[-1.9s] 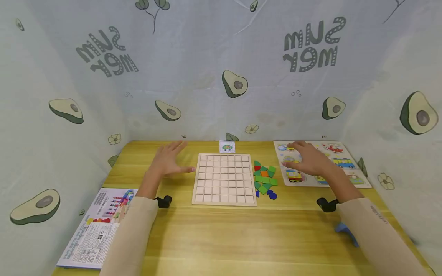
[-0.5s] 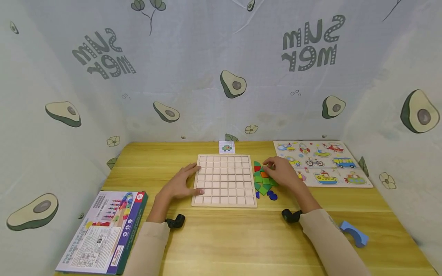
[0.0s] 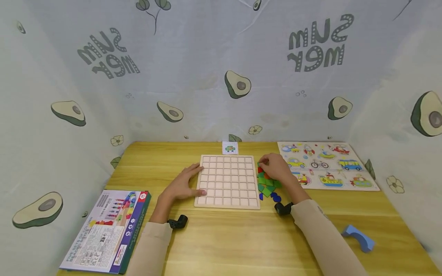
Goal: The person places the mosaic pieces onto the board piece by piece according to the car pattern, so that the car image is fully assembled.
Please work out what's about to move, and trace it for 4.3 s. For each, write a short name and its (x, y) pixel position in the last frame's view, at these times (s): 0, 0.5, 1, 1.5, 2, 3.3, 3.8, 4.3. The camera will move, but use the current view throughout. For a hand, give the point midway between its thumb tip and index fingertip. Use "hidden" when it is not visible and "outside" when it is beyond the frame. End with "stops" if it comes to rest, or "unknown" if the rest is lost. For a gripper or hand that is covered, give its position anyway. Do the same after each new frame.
dark green quarter-circle tile: (260, 165) (259, 164) (259, 164) (259, 163) (247, 163) (218, 170) stops
right hand: (268, 164) (267, 165) (269, 165) (269, 164) (257, 164) (226, 171) (227, 172) (232, 168)

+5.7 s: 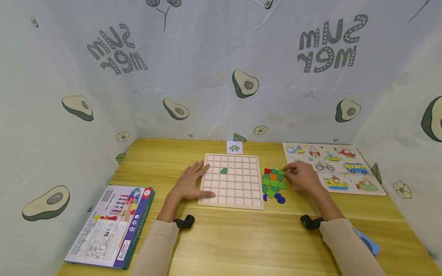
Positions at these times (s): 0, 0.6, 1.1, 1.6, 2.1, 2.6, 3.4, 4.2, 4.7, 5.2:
light green square tile: (281, 172) (280, 171) (278, 169) (263, 168) (243, 169) (232, 171) stops
right hand: (293, 173) (292, 173) (288, 171) (273, 170) (253, 170) (242, 171) (241, 170) (265, 169) (280, 170) (279, 169)

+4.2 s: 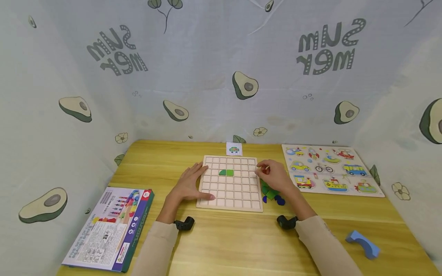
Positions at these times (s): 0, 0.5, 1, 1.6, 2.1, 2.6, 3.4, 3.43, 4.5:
dark green quarter-circle tile: (272, 172) (272, 172) (270, 171) (270, 170) (269, 171) (269, 170) (266, 168) (265, 168) (239, 172)
right hand: (265, 171) (279, 171) (279, 171) (279, 171) (278, 172) (278, 172) (274, 171) (273, 171) (245, 174)

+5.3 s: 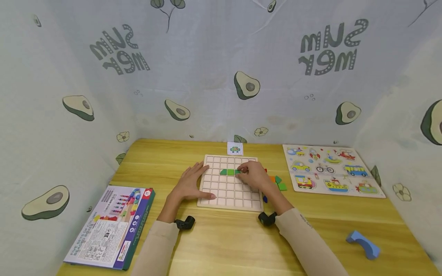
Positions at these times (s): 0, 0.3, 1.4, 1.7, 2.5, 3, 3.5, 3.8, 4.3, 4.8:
dark green quarter-circle tile: (265, 178) (265, 178) (265, 178) (264, 175) (265, 174) (257, 173) (242, 173) (229, 175) (219, 177) (215, 178)
right hand: (244, 174) (250, 173) (275, 177) (274, 175) (274, 176) (268, 174) (252, 174) (239, 177) (228, 178) (224, 179)

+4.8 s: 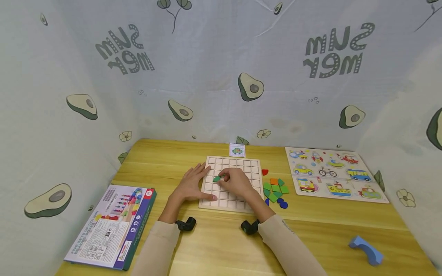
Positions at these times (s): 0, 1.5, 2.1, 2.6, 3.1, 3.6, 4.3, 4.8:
light green square tile: (267, 186) (267, 186) (267, 186) (266, 184) (267, 184) (267, 183) (252, 178) (236, 179)
right hand: (226, 181) (259, 180) (276, 185) (276, 185) (277, 187) (276, 186) (262, 181) (245, 182)

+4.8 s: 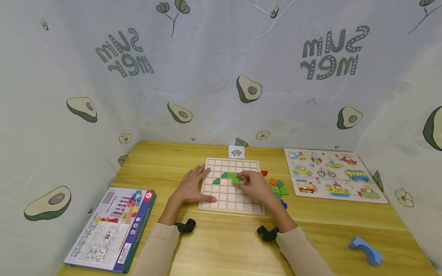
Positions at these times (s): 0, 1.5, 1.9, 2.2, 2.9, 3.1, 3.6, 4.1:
light green square tile: (235, 180) (224, 181) stops
right hand: (245, 183) (235, 183) (246, 183) (257, 181) (279, 182) stops

